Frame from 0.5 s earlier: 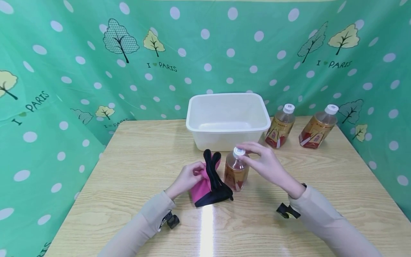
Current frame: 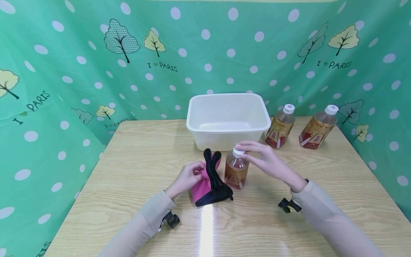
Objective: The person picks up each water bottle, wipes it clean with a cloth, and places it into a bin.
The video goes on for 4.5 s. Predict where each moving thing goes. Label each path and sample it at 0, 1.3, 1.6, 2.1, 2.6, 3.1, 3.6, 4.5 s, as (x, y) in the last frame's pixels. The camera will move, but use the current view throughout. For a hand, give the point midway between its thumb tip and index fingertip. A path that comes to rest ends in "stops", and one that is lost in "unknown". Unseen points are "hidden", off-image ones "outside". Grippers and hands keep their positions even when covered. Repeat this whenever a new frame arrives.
pink and black cloth: (211, 183) (222, 176) (223, 177) (223, 182) (223, 184) (223, 177) (223, 177) (223, 183)
left hand: (202, 174) (212, 167) (214, 167) (215, 173) (215, 175) (214, 167) (215, 167) (215, 175)

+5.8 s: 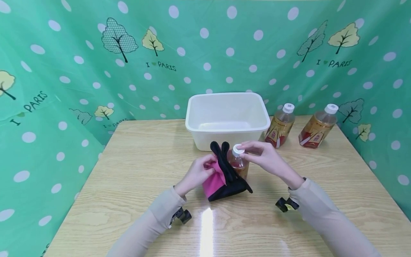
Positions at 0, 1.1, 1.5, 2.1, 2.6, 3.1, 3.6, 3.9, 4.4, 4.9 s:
pink and black cloth: (222, 177) (222, 181) (220, 183) (215, 183) (211, 185) (206, 186) (203, 187) stops
tea bottle with white cap: (238, 166) (237, 167) (237, 167) (235, 167) (235, 165) (235, 157) (232, 140) (228, 129) (222, 115) (215, 101)
left hand: (214, 168) (214, 172) (215, 173) (211, 174) (206, 175) (200, 175) (196, 177) stops
right hand: (239, 153) (239, 153) (239, 153) (235, 155) (236, 151) (237, 139) (235, 118) (230, 104) (222, 83) (214, 69)

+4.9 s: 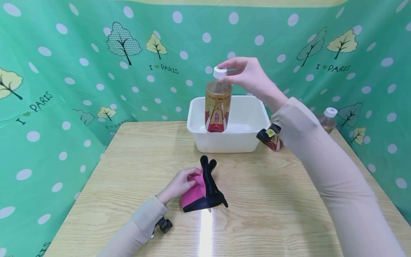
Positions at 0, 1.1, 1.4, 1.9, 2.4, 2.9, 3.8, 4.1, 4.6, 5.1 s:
tea bottle with white cap: (218, 103) (208, 114) (208, 117) (206, 123) (205, 124) stops
right hand: (217, 73) (203, 92) (202, 98) (200, 108) (199, 113) (200, 115) (200, 116) (200, 115) (207, 112) (225, 108)

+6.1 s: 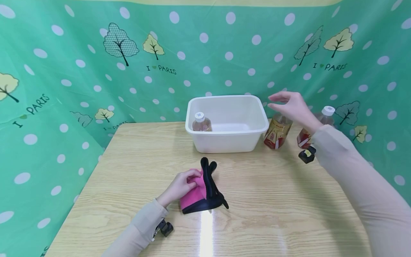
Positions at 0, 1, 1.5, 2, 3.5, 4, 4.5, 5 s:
tea bottle with white cap: (278, 131) (279, 130) (279, 130) (278, 130) (265, 147) (252, 158) (242, 164) (237, 167)
right hand: (268, 101) (282, 106) (282, 108) (283, 108) (268, 125) (251, 138) (239, 147) (233, 151)

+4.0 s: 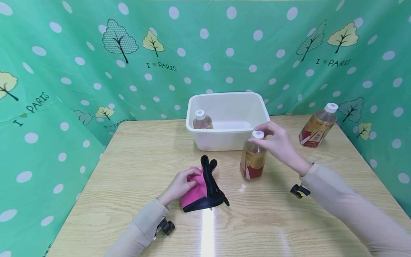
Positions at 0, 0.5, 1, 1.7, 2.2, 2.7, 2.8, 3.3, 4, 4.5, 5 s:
pink and black cloth: (204, 188) (204, 189) (203, 189) (205, 188) (209, 183) (215, 175) (216, 175) (222, 173) (221, 181) (219, 183) (223, 181)
tea bottle with white cap: (253, 157) (242, 163) (237, 166) stops
left hand: (196, 180) (196, 180) (196, 180) (197, 179) (202, 174) (206, 166) (207, 164) (213, 162) (214, 170) (214, 173) (214, 169)
right hand: (252, 136) (239, 145) (233, 149) (231, 151) (234, 150) stops

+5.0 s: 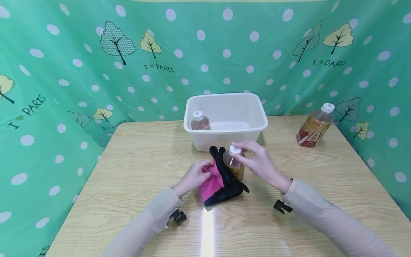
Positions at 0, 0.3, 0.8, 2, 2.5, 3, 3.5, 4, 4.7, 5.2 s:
pink and black cloth: (220, 181) (221, 179) (222, 181) (219, 184) (220, 177) (221, 179) (218, 184) (217, 186) (215, 185) (212, 184)

